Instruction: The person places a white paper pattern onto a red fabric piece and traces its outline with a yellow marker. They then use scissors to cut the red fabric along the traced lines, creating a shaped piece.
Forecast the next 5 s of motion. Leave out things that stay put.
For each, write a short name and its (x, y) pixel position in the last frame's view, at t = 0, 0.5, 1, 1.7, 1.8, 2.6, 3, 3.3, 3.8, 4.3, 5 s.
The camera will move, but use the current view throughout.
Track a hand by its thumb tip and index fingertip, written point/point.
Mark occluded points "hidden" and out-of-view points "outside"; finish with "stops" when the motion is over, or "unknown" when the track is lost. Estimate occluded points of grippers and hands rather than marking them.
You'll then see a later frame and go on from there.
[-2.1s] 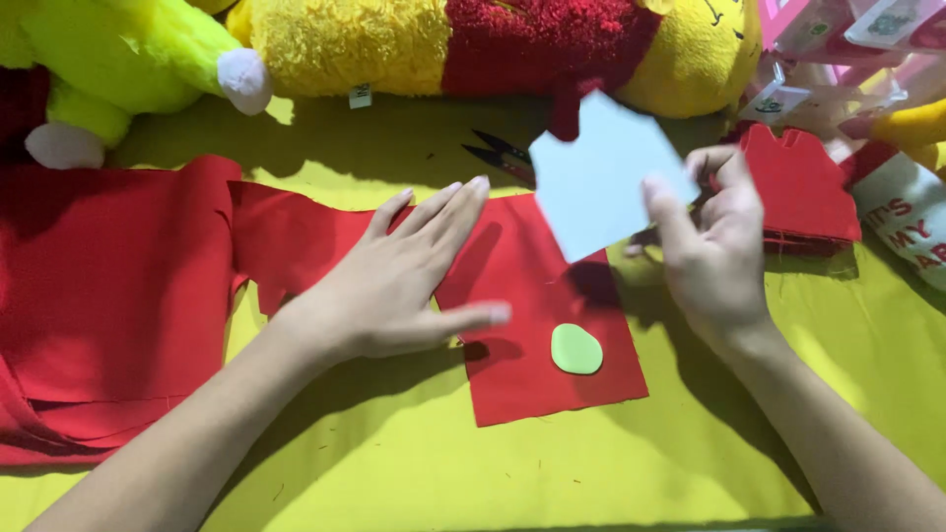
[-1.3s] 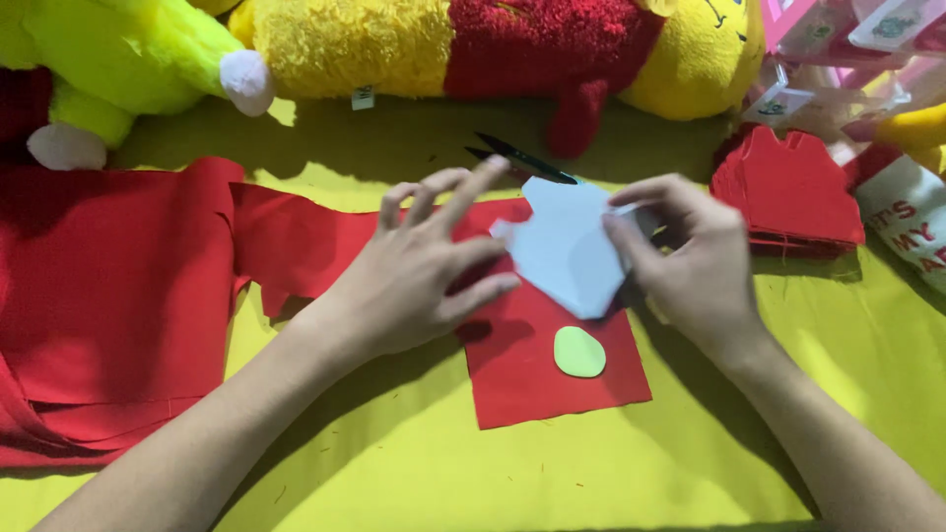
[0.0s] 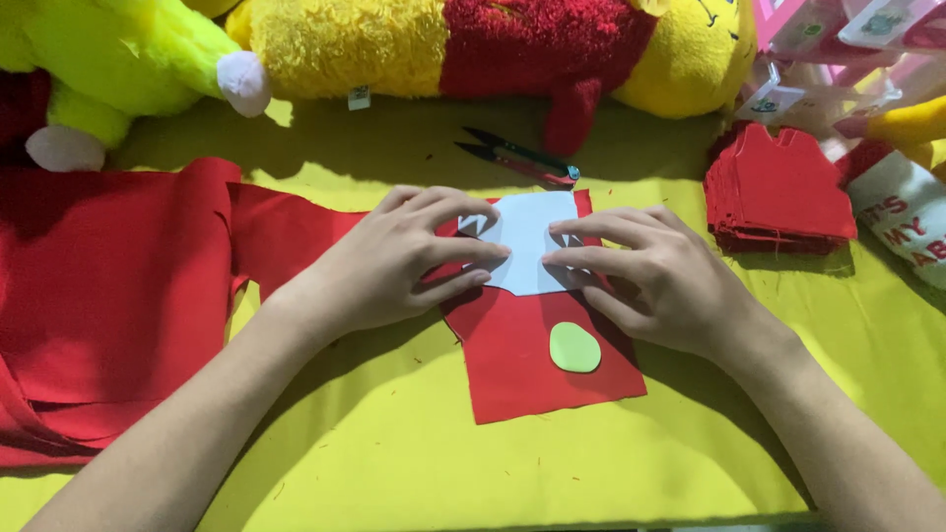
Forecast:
white paper pattern: (526, 242) (527, 238) (527, 236) (524, 232) (525, 233) (526, 234) (525, 232) (524, 232) (527, 227) (534, 223) (479, 227)
left hand: (487, 283)/(506, 259) (487, 277)/(509, 251) (485, 272)/(509, 246) (484, 270)/(505, 247) (485, 271)/(506, 245) (486, 272)/(501, 251) (484, 270)/(502, 251) (484, 270)/(502, 252) (491, 281)/(507, 237) (483, 237)/(504, 196) (400, 200)/(436, 201)
right hand: (579, 284)/(549, 263) (575, 281)/(547, 256) (577, 279)/(547, 252) (570, 271)/(545, 247) (573, 273)/(547, 248) (570, 272)/(547, 249) (571, 272)/(546, 248) (574, 273)/(547, 250) (569, 268)/(554, 250) (599, 235)/(598, 237) (561, 400)/(580, 332)

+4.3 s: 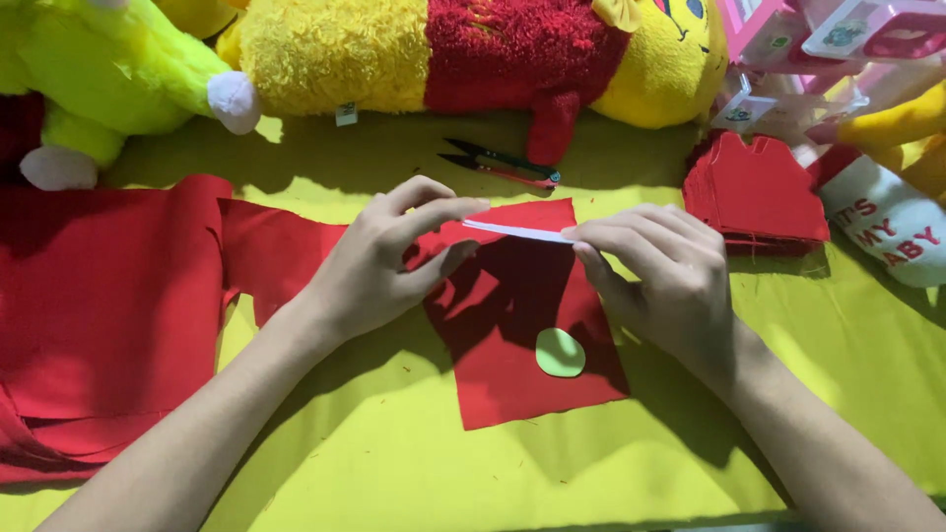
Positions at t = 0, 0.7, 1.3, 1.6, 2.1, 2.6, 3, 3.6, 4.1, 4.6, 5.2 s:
white paper pattern: (517, 232) (464, 237) (482, 291) (528, 324) (527, 359) (535, 360) (518, 361) stops
yellow-green tailor's chalk: (559, 352) (561, 354) (599, 247) (631, 216) stops
left hand: (469, 247)/(488, 207) (386, 212)/(422, 213) (461, 259)/(472, 224) (509, 337)/(537, 248) (502, 348)/(522, 236) (500, 352)/(519, 240) (479, 390)/(512, 243) (474, 400)/(514, 249) (482, 353)/(510, 237) (492, 292)/(499, 217) (476, 273)/(468, 211)
right hand: (579, 242)/(578, 245) (548, 404)/(565, 337) (606, 220)/(608, 228) (570, 288)/(548, 264) (532, 386)/(525, 342) (545, 392)/(546, 321) (527, 391)/(533, 322) (528, 388)/(525, 321) (541, 292)/(550, 262) (582, 236)/(581, 209) (530, 179)/(520, 170)

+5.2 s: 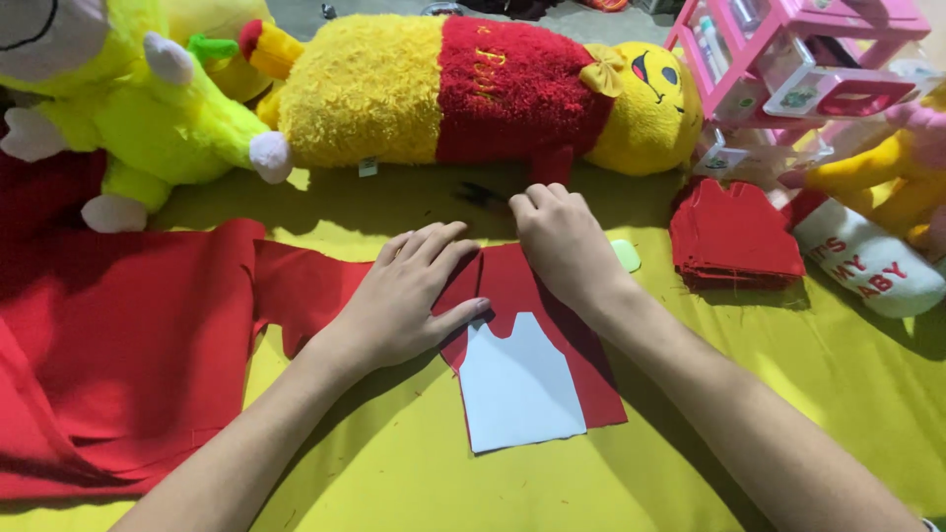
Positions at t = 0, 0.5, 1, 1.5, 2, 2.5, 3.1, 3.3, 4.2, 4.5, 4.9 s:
white paper pattern: (520, 387) (528, 389) (553, 353) (755, 229) (739, 228) stops
yellow-green tailor's chalk: (625, 256) (625, 256) (625, 256) (628, 258) (631, 260) (633, 263) (773, 219) (780, 218) (755, 235) stops
thread snips: (498, 202) (598, 330) (628, 316) (832, 218) (792, 228) (712, 280) (822, 260) (791, 248) (567, 291) (586, 276) (724, 207)
left hand: (481, 306)/(474, 249) (521, 392)/(520, 317) (545, 346)/(544, 283) (730, 297)/(751, 208) (713, 283)/(731, 236) (626, 283)/(638, 261) (771, 227)/(777, 199) (757, 221)/(773, 203) (503, 284)/(490, 262) (488, 264)/(489, 241) (495, 270)/(498, 238)
right hand: (530, 220)/(521, 212) (574, 380)/(595, 350) (580, 344)/(590, 354) (780, 231)/(792, 247) (783, 244)/(792, 237) (710, 267)/(727, 272) (787, 233)/(788, 236) (790, 230)/(791, 235) (585, 300)/(585, 277) (574, 270)/(580, 260) (692, 216)/(714, 182)

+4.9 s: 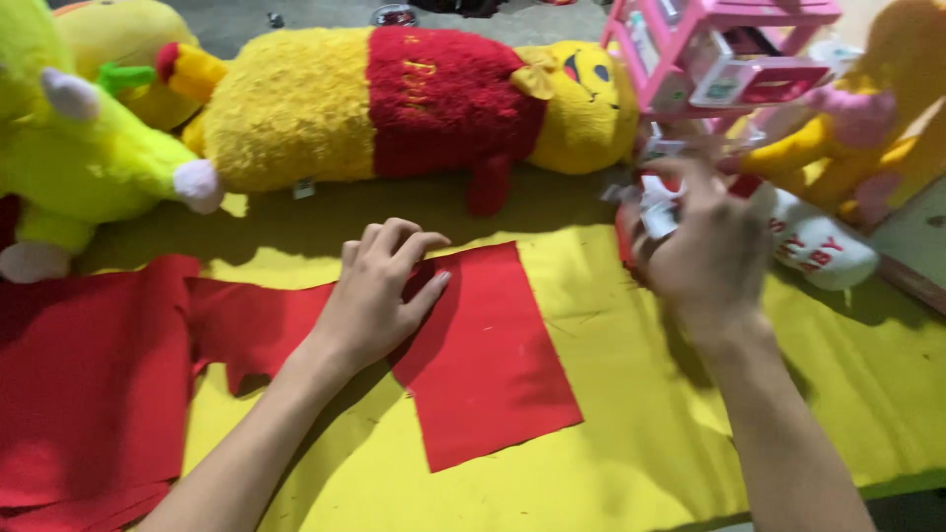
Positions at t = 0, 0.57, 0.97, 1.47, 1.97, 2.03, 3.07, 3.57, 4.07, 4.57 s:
white paper pattern: (659, 207) (670, 218) (677, 215) (681, 189) (542, 253) (515, 282) (473, 360) (479, 387) (468, 387) (454, 390)
yellow-green tailor's chalk: (690, 225) (685, 226) (692, 225) (698, 204) (555, 257) (524, 287) hidden hidden hidden hidden
thread snips: (661, 199) (728, 203) (724, 201) (723, 192) (587, 235) (566, 276) stops
left hand: (445, 279)/(445, 247) (638, 282)/(647, 237) (657, 261)/(660, 247) (668, 220)/(697, 207) (543, 294)/(569, 285) (515, 334)/(527, 311) (436, 347)/(440, 285) (445, 365)/(446, 284) (441, 387)/(447, 286) (444, 428)/(446, 316)
right hand: (633, 210)/(650, 175) (696, 216)/(742, 225) (708, 216)/(731, 229) (719, 200)/(718, 225) (583, 251)/(569, 261) (541, 279)/(548, 291) (478, 417)/(447, 367) (484, 455)/(455, 400) (483, 445)/(437, 407) (465, 437)/(436, 407)

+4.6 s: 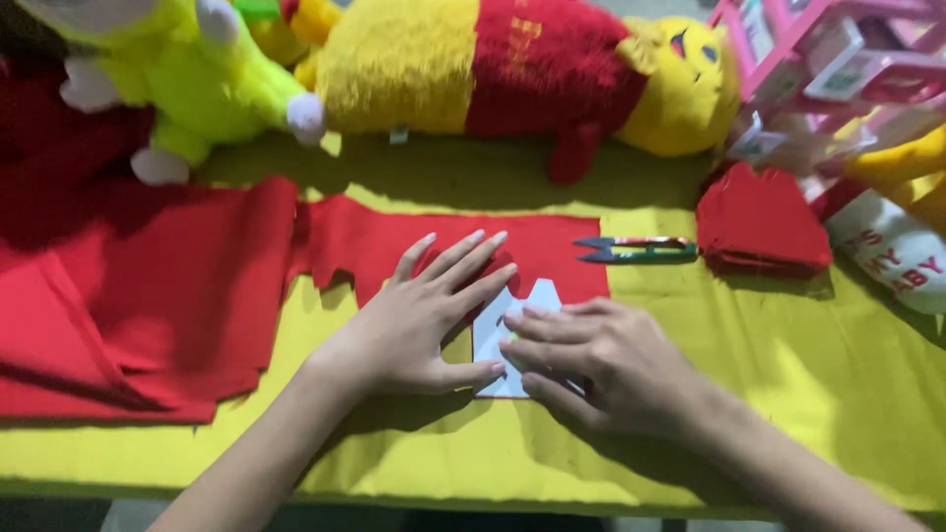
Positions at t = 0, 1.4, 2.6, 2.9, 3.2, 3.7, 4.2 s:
white paper pattern: (514, 340) (532, 350) stops
yellow-green tailor's chalk: hidden (531, 317) (478, 285) (483, 284) (488, 283) (497, 280) (490, 268)
left hand: (500, 374)/(516, 270) (525, 436)/(520, 357) (545, 451)/(514, 360) (547, 456)/(514, 359) (545, 459)/(513, 361) (540, 455)/(519, 367) (541, 458)/(521, 369)
right hand: (524, 380)/(499, 350) (540, 313)/(533, 297) (516, 288)/(471, 281) (512, 301)/(479, 292) (518, 300)/(471, 280) (501, 294)/(477, 271) (508, 287)/(480, 289)

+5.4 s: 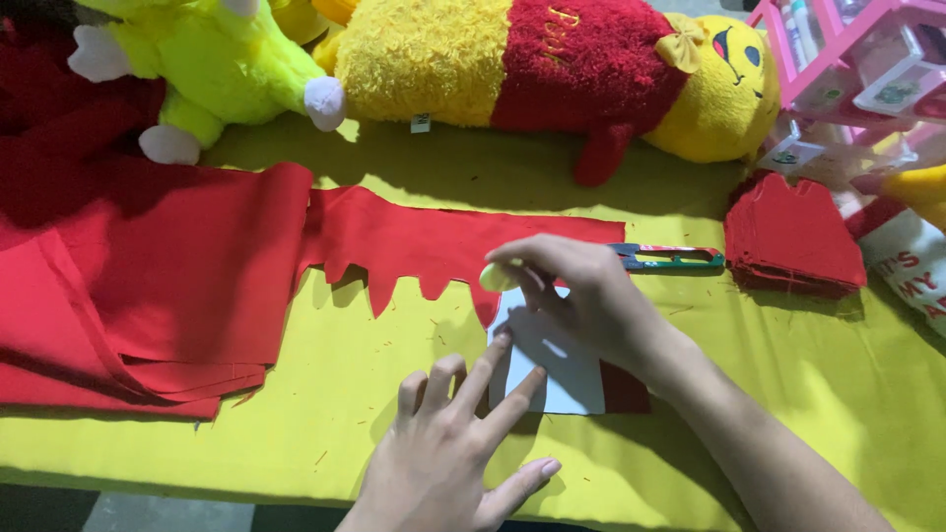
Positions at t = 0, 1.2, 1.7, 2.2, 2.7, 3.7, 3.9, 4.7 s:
yellow-green tailor's chalk: (495, 276) (508, 273) (511, 271) (519, 259) (531, 280) (531, 295) (528, 295) (562, 279)
left hand: (555, 467)/(542, 370) (544, 410)/(535, 338) (541, 410)/(535, 338) (544, 410)/(537, 334) (543, 412)/(535, 338) (541, 410)/(536, 335) (541, 411)/(533, 339) (540, 407)/(548, 332)
right hand: (508, 273)/(497, 264) (525, 281)/(507, 269) (519, 288)/(511, 269) (527, 256)/(514, 240) (528, 269)/(520, 254) (525, 281)/(534, 294) (541, 293)/(535, 302) (561, 277)/(554, 262)

